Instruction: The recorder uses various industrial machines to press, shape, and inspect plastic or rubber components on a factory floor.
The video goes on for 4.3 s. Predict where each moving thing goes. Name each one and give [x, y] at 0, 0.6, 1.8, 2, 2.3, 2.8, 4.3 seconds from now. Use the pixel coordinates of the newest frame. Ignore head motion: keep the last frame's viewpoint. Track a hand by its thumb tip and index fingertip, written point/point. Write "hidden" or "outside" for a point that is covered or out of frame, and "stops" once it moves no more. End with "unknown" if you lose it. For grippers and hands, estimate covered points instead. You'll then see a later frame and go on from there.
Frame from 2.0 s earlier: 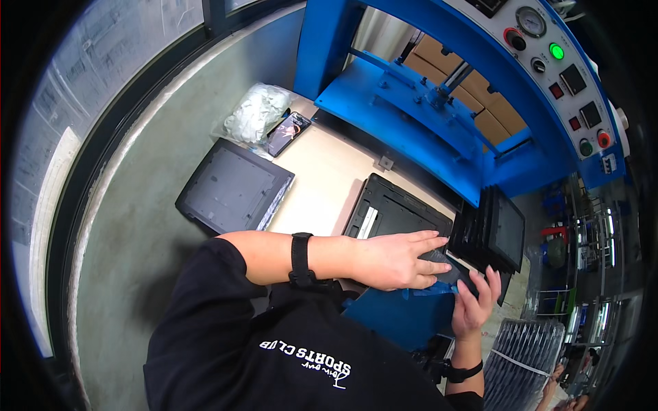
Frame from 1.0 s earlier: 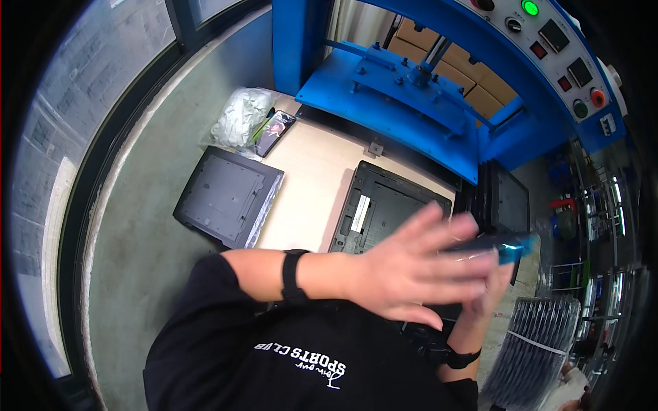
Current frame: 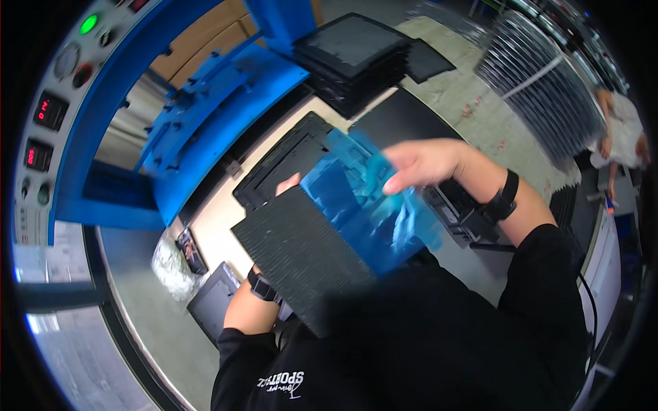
ribbed black sheet: [303, 257] [187, 234] [297, 177] [301, 178] [302, 187] [302, 189] hidden
crinkled blue protective film: [368, 203] [410, 221] hidden hidden hidden hidden hidden
large black cover panel: [409, 125] [409, 125] [409, 125] [409, 125] [409, 125] [409, 125] [386, 126]
left hand: [290, 178]/[325, 177] [149, 181]/[189, 155] [237, 216]/[217, 204] [300, 227]/[284, 209] [314, 232]/[296, 215] [304, 217]/[292, 216] [367, 126]/[372, 123]
right hand: [388, 191]/[373, 188] [423, 227]/[423, 227] [343, 166]/[335, 158] [342, 172]/[333, 160] [351, 180]/[337, 173] [347, 187]/[342, 185] [440, 175]/[444, 178]

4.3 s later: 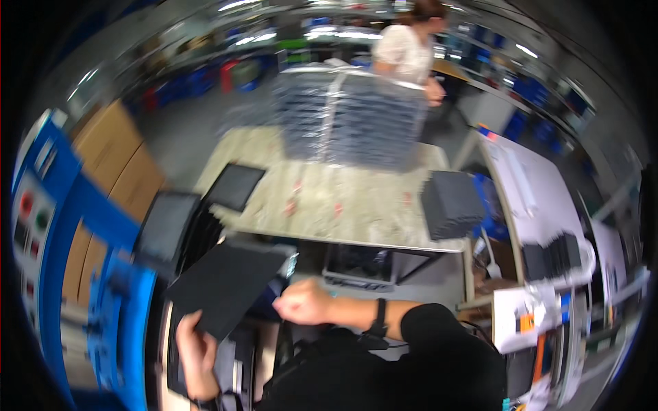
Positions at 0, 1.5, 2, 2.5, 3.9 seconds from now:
large black cover panel: [226, 285] hidden [175, 354] [199, 364] [214, 359]
left hand: [199, 312]/[202, 306] [136, 396]/[127, 380] [183, 396]/[171, 380] [218, 408]/[201, 390] [256, 389]/[227, 377]
right hand: [279, 304]/[285, 302] [175, 351]/[157, 336] [186, 369]/[183, 360] [228, 363]/[208, 368] [256, 364]/[228, 356]

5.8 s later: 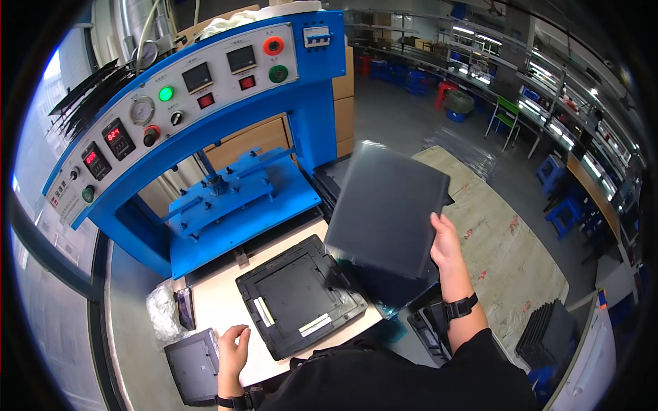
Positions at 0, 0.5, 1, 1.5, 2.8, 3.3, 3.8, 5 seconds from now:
large black cover panel: [389, 211] [366, 166] [361, 173] stops
left hand: [246, 331]/[246, 329] [254, 344]/[251, 342] [261, 358]/[258, 355] [261, 355]/[260, 354] [381, 374]/[383, 363] outside/[452, 406] outside outside
right hand: [430, 210]/[421, 205] [388, 172]/[383, 169] [385, 182]/[381, 189] [394, 184]/[395, 197] outside outside outside unknown

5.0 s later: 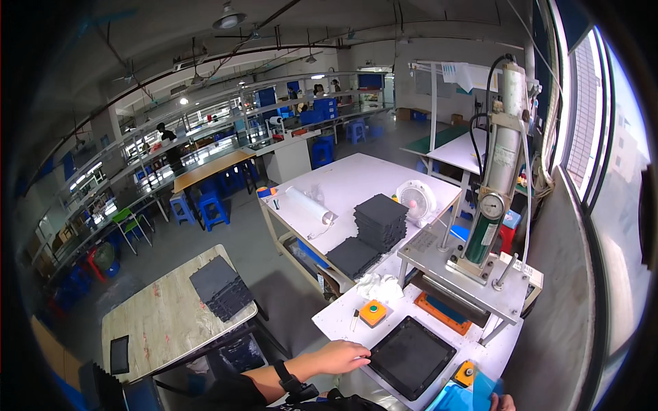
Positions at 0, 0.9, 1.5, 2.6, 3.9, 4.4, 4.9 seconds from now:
blue adhesive sheet: [485, 393] [406, 332] [337, 303] [412, 349] [412, 355] [416, 351] [416, 351]
clear backing film: hidden hidden [338, 305] [298, 313] hidden hidden hidden
left hand: [367, 362]/[368, 357] [412, 336]/[413, 353] [373, 345]/[371, 343] [298, 297]/[295, 299] [360, 363]/[359, 360] [343, 365]/[339, 364] [314, 375]/[313, 367]
right hand: [496, 396]/[496, 401] [420, 348]/[413, 335] [369, 343]/[375, 334] [435, 370]/[432, 371] [423, 385]/[427, 391] [404, 385]/[413, 375] [370, 405]/[372, 405]

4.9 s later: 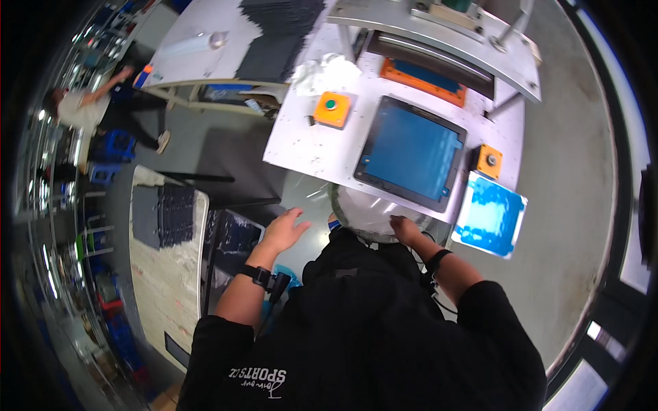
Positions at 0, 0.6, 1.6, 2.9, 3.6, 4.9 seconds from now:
dark gray tabbed plate: [147, 216] [147, 216] [118, 222] [410, 165] [412, 155] [415, 154]
left hand: [313, 227]/[306, 216] [201, 228]/[199, 228] [140, 191]/[134, 196] [362, 162]/[360, 158] [369, 152]/[368, 148] [379, 149]/[379, 145]
right hand: [389, 222]/[390, 220] [374, 219]/[376, 215] [370, 175]/[364, 164] [438, 191]/[441, 189] [437, 182]/[440, 179] [403, 146]/[419, 123]

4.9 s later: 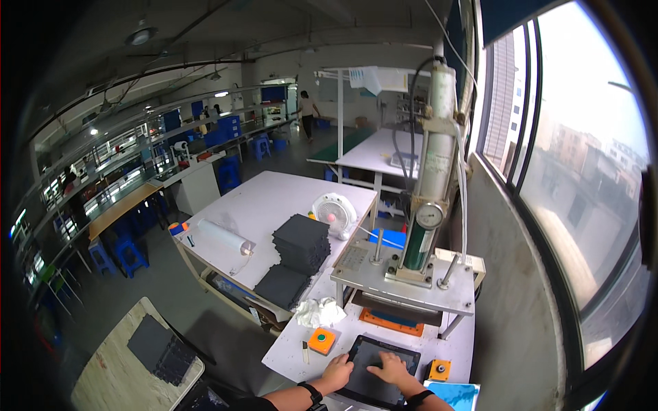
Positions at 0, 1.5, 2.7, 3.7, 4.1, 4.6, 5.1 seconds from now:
dark gray tabbed plate: [378, 372] [359, 383] [395, 380] [489, 372] [494, 371] [411, 338] [389, 325]
blue-faced tabbed plate: [392, 319] [392, 319] [392, 319] [393, 323] [390, 323] [348, 359] [253, 383]
left hand: [351, 369]/[351, 366] [338, 376]/[335, 372] [341, 376]/[336, 367] [390, 322]/[390, 322] [389, 319]/[389, 320] [319, 362]/[325, 358] [222, 390]/[224, 382]
right hand: [370, 367]/[383, 349] [357, 377]/[357, 356] [442, 383]/[442, 385] [510, 394]/[507, 397] [511, 397]/[510, 397] [422, 354]/[415, 342] [387, 332]/[380, 322]

